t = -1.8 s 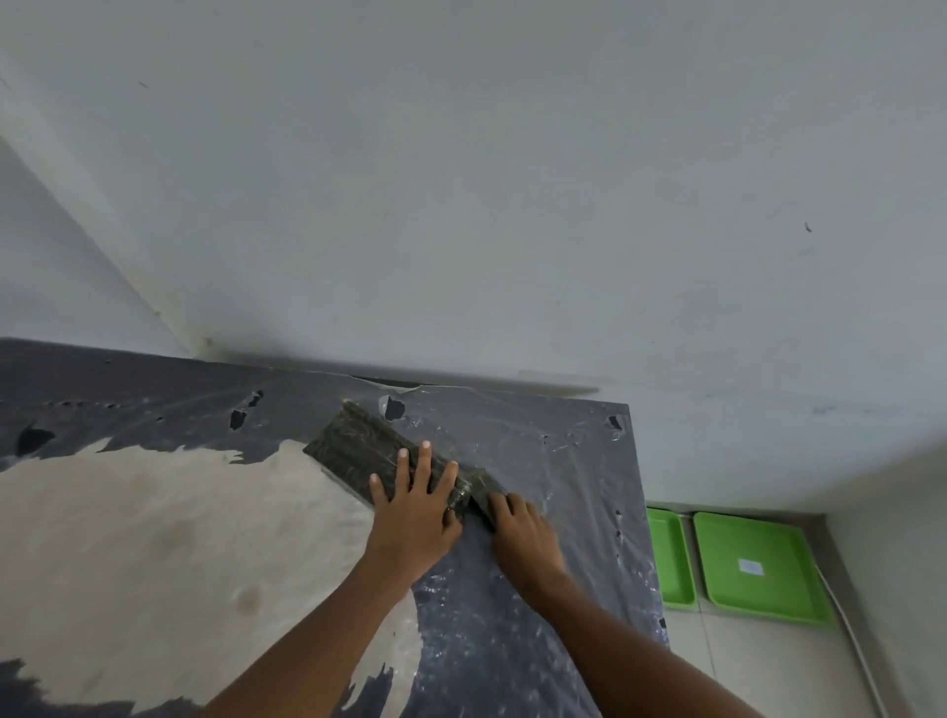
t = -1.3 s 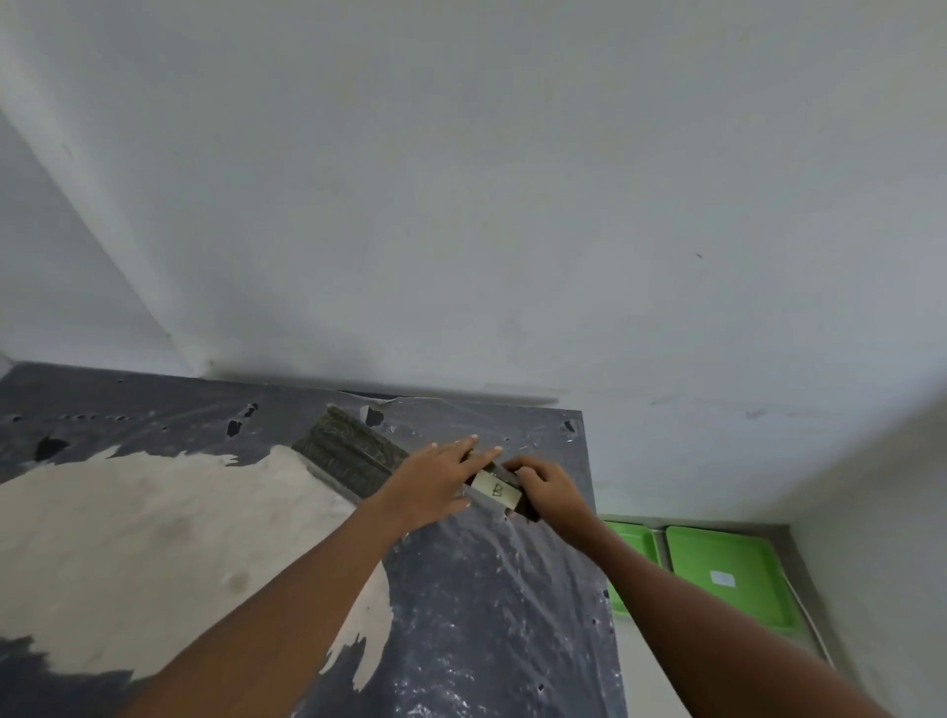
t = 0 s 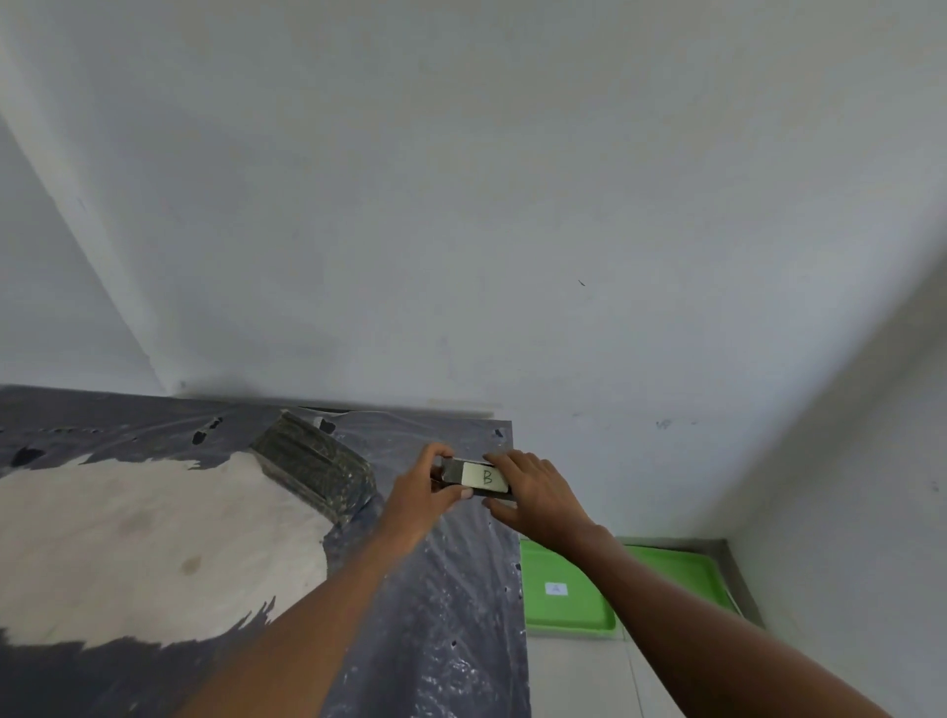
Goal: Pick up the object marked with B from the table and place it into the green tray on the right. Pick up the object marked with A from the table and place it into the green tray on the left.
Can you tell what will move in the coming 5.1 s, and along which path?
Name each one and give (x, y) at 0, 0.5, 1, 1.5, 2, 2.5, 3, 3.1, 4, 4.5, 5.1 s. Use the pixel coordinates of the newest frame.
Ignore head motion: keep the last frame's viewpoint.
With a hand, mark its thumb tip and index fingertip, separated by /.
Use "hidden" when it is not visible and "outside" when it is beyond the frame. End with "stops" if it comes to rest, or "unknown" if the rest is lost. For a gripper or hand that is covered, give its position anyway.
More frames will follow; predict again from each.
small black block labeled B: (478, 477) (547, 514) (678, 516) (784, 546) (713, 584) (675, 605) (657, 574) (652, 572) (645, 568) stops
left hand: (468, 491)/(456, 458) (538, 537)/(524, 499) (669, 533)/(665, 500) (768, 560)/(755, 526) (684, 594)/(677, 566) (646, 613)/(641, 588) (634, 593)/(633, 572) (629, 593)/(631, 572) (630, 585)/(633, 564) (662, 538)/(662, 514) (685, 484)/(677, 450)
right hand: (488, 497)/(487, 459) (561, 537)/(558, 501) (696, 527)/(685, 502) (803, 554)/(787, 534) (725, 593)/(716, 575) (684, 610)/(678, 596) (668, 579)/(660, 566) (662, 576)/(655, 564) (667, 578)/(662, 557) (709, 536)/(701, 510) (732, 474)/(719, 443)

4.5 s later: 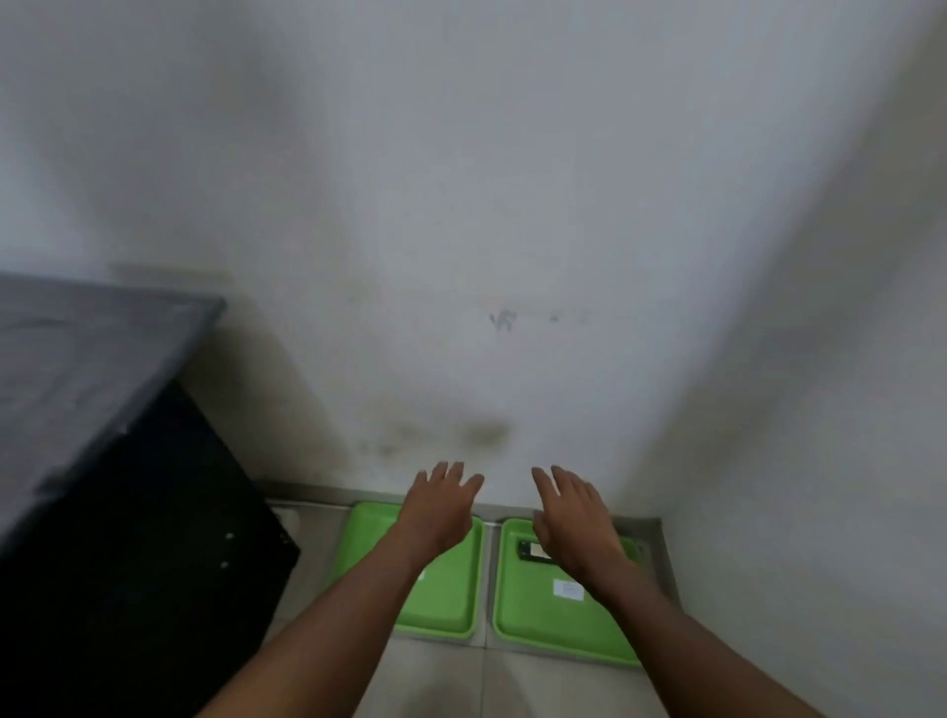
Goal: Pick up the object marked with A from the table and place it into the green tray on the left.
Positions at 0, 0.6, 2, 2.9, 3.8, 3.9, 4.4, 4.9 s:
left hand: (457, 508)/(474, 468) (204, 348)/(248, 273) outside outside outside outside outside outside
right hand: (542, 510)/(541, 464) (346, 328)/(360, 257) outside outside outside outside outside outside

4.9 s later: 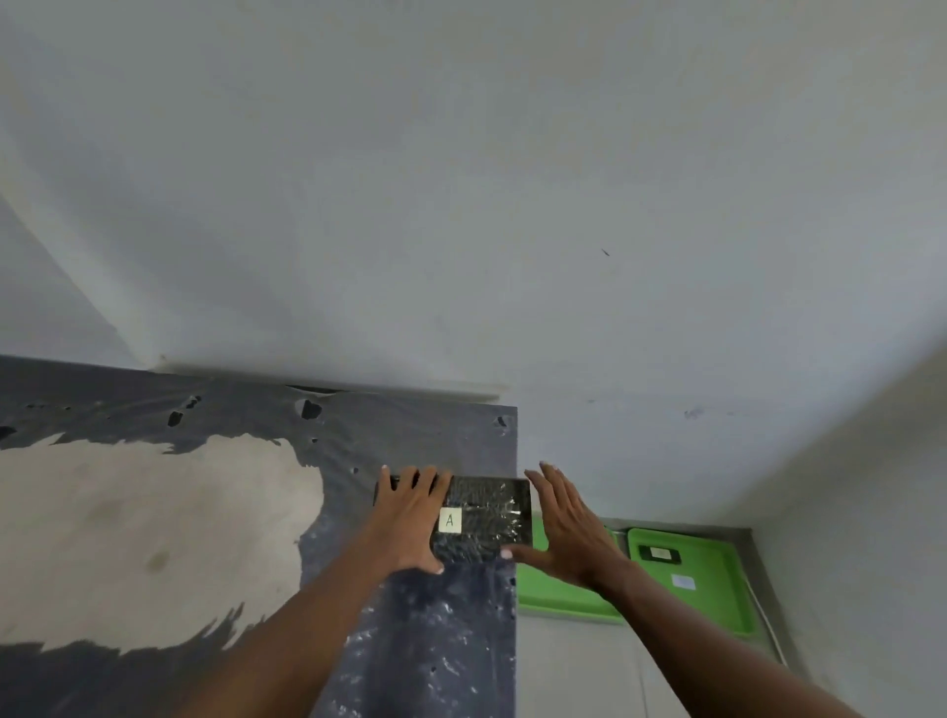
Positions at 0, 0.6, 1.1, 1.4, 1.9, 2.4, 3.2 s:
large black wrapped block labeled A: (459, 517) (614, 608) (717, 609) (741, 587) (654, 566) (597, 577) (566, 539)
left hand: (444, 576)/(446, 473) (596, 668)/(585, 535) (705, 671)/(678, 540) (735, 644)/(702, 530) (651, 603)/(633, 526) (589, 604)/(585, 544) (554, 563)/(551, 516)
right hand: (499, 553)/(529, 468) (649, 687)/(674, 556) (751, 676)/(753, 557) (772, 645)/(768, 541) (671, 601)/(678, 533) (609, 604)/(618, 552) (595, 602)/(610, 565)

